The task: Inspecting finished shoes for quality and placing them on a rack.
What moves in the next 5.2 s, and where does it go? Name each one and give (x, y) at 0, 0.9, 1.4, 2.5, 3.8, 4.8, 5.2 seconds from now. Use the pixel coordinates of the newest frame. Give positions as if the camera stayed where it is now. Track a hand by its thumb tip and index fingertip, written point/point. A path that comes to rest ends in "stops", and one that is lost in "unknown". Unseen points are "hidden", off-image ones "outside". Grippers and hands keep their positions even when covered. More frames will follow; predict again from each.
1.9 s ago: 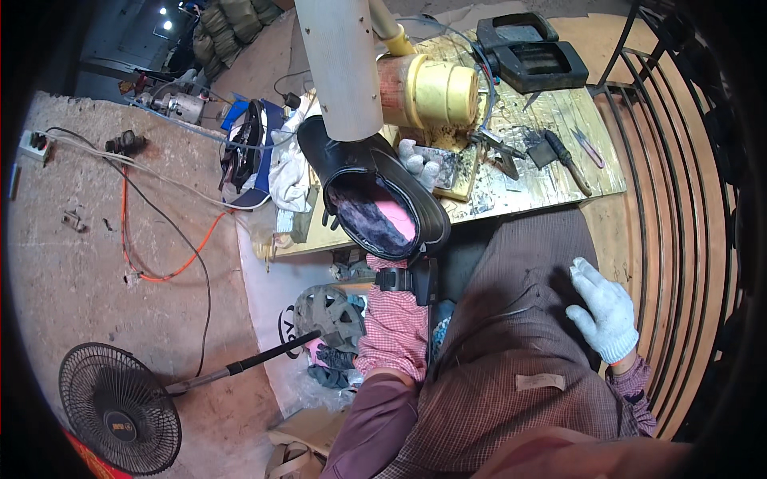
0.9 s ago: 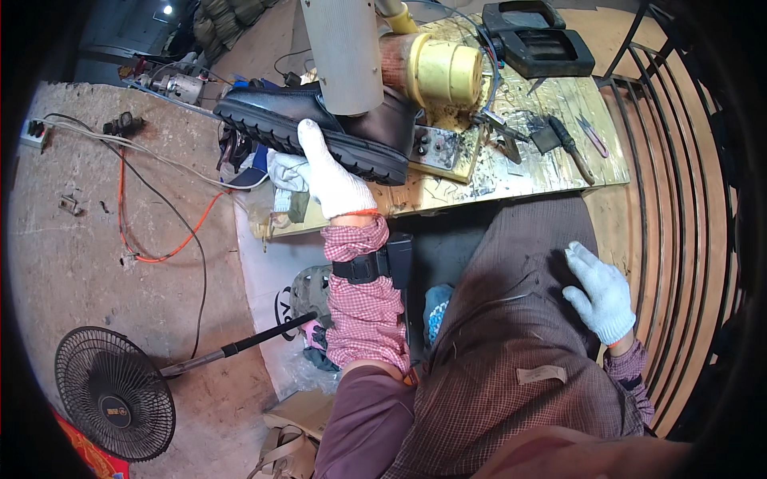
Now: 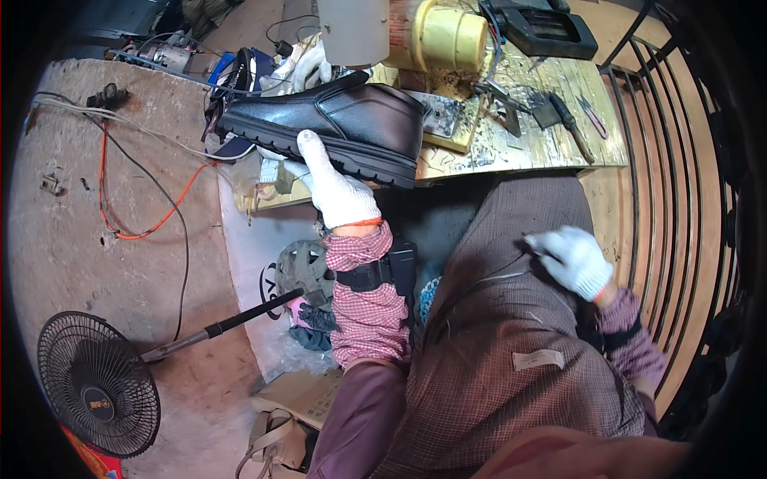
black leather shoe: (326, 128) (656, 259) hidden hidden hidden hidden hidden
black leather shoe: hidden hidden hidden (465, 204) (352, 120) (370, 161) (405, 169)
left hand: (305, 136)/(287, 152) (529, 197)/(541, 195) (504, 180)/(508, 172) (370, 203)/(417, 163) (283, 143)/(304, 125) (285, 170)/(300, 136) (368, 160)/(394, 135)
right hand: (544, 257)/(533, 243) (593, 366)/(618, 319) unknown

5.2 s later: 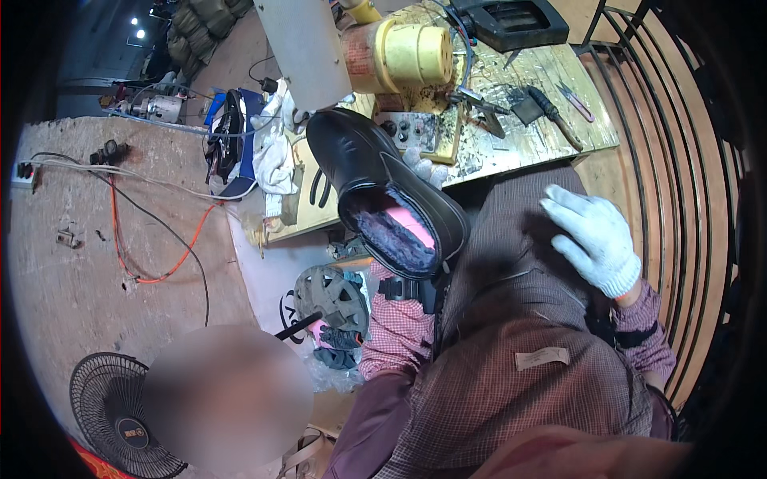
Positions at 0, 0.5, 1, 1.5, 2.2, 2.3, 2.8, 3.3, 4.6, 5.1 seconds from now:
black leather shoe: (386, 194) (371, 189) (624, 195) (735, 183) hidden hidden hidden hidden hidden hidden
black leather shoe: hidden hidden hidden hidden (697, 164) (626, 214) (375, 175) (359, 166) (392, 228) (396, 220)
wooden-handled brush: (552, 116) (552, 116) (552, 116) (552, 116) (552, 116) (552, 116) (552, 116) (553, 27) (475, 262) (444, 241)
left hand: (359, 185)/(382, 157) (340, 196)/(376, 162) (509, 184)/(527, 157) (473, 177)/(480, 164) (550, 224)/(561, 206) (512, 212)/(554, 210) (326, 201)/(353, 165) (347, 163)/(373, 142) (385, 231)/(408, 198) (385, 230)/(403, 202)
right hand: (561, 241)/(553, 204) (569, 260)/(570, 215) (617, 320)/(638, 288) unknown

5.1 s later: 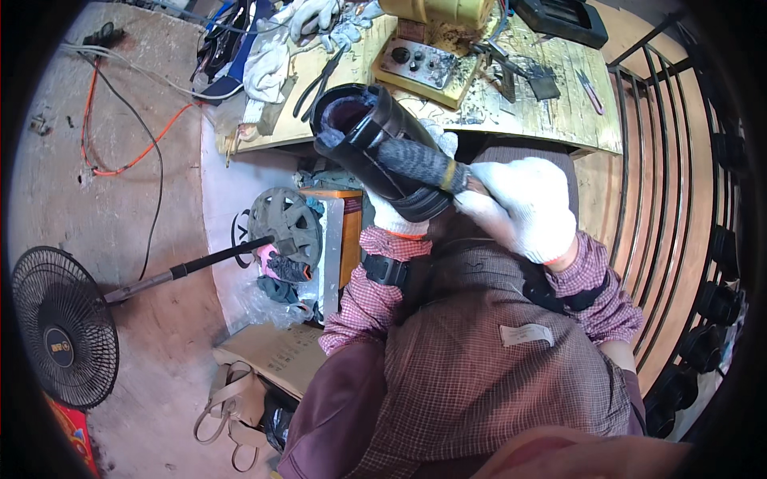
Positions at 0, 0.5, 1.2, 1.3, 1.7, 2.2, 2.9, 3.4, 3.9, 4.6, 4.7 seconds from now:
black leather shoe: (381, 150) (374, 157) (343, 77) (337, 70) (313, 29) (345, 99) (733, 199) (739, 206) stops
black leather shoe: hidden hidden hidden hidden hidden hidden hidden hidden (715, 153) (375, 86) (373, 86)
wooden-handled brush: (437, 171) (442, 185) (573, 100) stops
left hand: (366, 157)/(392, 134) (375, 133)/(391, 121) (303, 80)/(326, 76) (300, 73)/(321, 72) (299, 12)/(294, 22) (315, 100)/(321, 97) (540, 154)/(534, 141) (493, 127)/(487, 121) (532, 160)/(531, 139) (301, 97)/(329, 68) unknown
right hand: (464, 206)/(478, 191) (468, 213)/(473, 206) (607, 156)/(617, 132) (611, 167)/(622, 142) (604, 216)/(615, 192) (535, 211)/(547, 156) (720, 203)/(725, 216) unknown

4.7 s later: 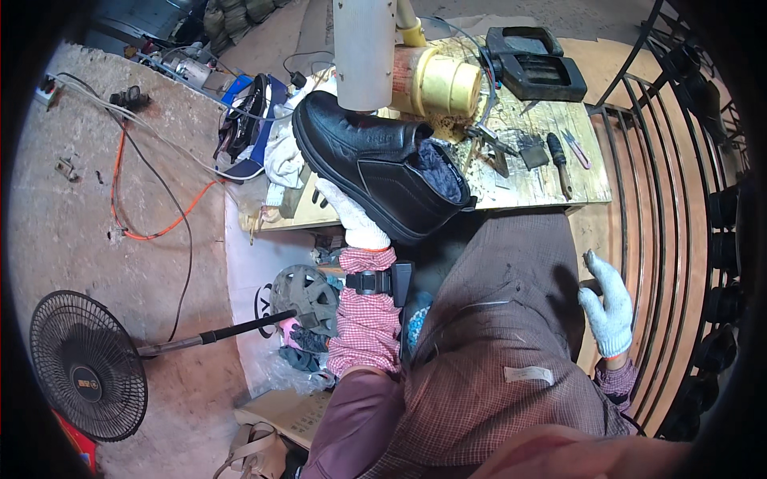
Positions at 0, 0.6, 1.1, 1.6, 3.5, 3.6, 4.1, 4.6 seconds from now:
black leather shoe: (382, 175) (374, 173) (336, 148) (324, 129) (461, 231) (525, 205) (708, 148) (725, 155)
right hand: (581, 291)/(592, 256) (571, 287)/(578, 253) (573, 280)/(578, 249) (561, 278)/(565, 247) (544, 320)/(542, 289) (548, 322)/(536, 307) (701, 162)/(709, 170) unknown

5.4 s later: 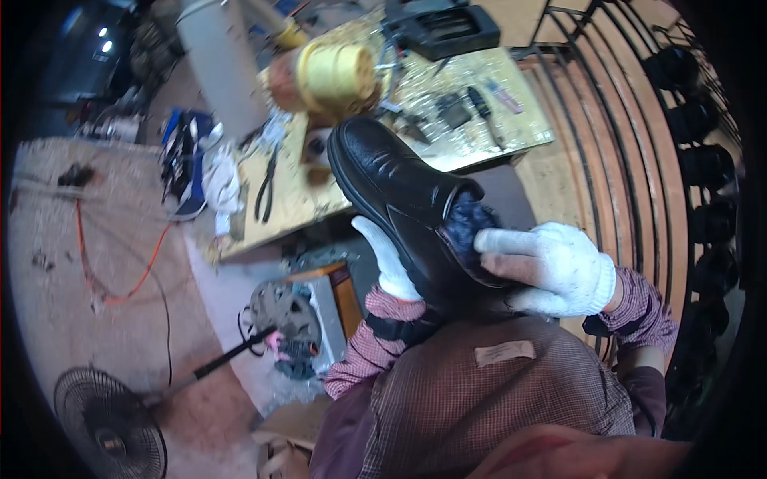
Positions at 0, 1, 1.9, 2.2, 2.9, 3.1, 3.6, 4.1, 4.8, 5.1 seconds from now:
black leather shoe: (417, 216) (287, 180) (312, 209) (243, 159) (274, 179) (252, 185) (329, 210) (334, 234) (482, 145) (620, 23)
left hand: (349, 221)/(408, 180) (284, 159)/(305, 130) (267, 222)/(296, 187) (223, 165)/(223, 175) (268, 191)/(253, 197) (236, 198)/(228, 212) (279, 224)/(326, 184) (320, 224)/(359, 203) (424, 181)/(452, 148) (466, 199)/(478, 172)
right hand: (517, 304)/(500, 257) (523, 246)/(526, 210) (518, 256)/(516, 221) (518, 252)/(515, 217) (359, 218)/(323, 196) (463, 255)/(464, 252) (517, 257)/(514, 238) (509, 259)/(505, 236) (544, 264)/(543, 235) (622, 45)/(633, 50)

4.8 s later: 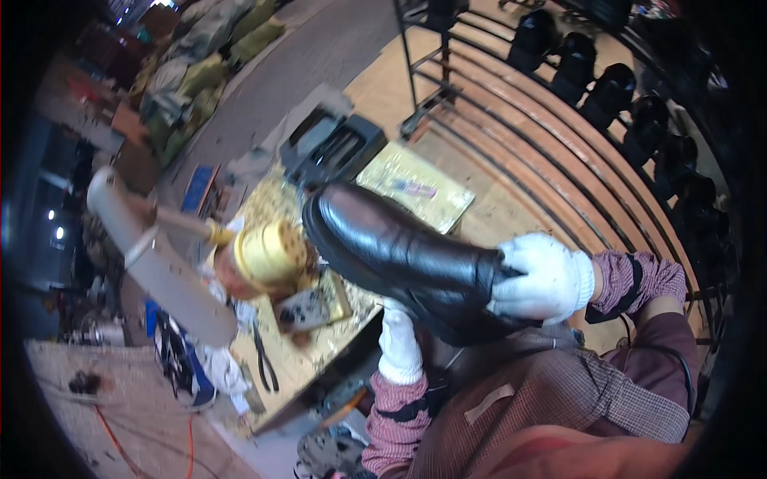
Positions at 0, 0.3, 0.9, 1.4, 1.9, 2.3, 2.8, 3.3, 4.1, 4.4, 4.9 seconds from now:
black leather shoe: (410, 263) (468, 49) (495, 2) hidden hidden hidden hidden hidden hidden hidden hidden
black leather shoe: (442, 12) (442, 12) (435, 17) (446, 65) (350, 356) (280, 347) (272, 349) (321, 385) (331, 382) (339, 381) (338, 379)
pink thread snips: (413, 188) (413, 188) (413, 188) (413, 188) (413, 188) (414, 179) (459, 151) (416, 331) (403, 381) (401, 380) (395, 379)
left hand: (381, 317)/(393, 267) (424, 306)/(426, 270) (382, 306)/(395, 296) (423, 300)/(426, 257) (309, 399)/(315, 357) (245, 389)/(245, 358) (236, 382)/(239, 358) (305, 399)/(297, 369) (323, 396)/(322, 370) (332, 391)/(333, 364) (376, 367)/(349, 355)
right hand: (515, 318)/(500, 299) (480, 69)/(492, 63) (432, 7)/outside (455, 9)/(455, 10) (439, 211)/(423, 180) (427, 179)/(406, 166) (457, 141)/(448, 137) (425, 356)/(399, 334) (408, 401)/(402, 383) (405, 400)/(405, 382) (399, 395)/(401, 380)

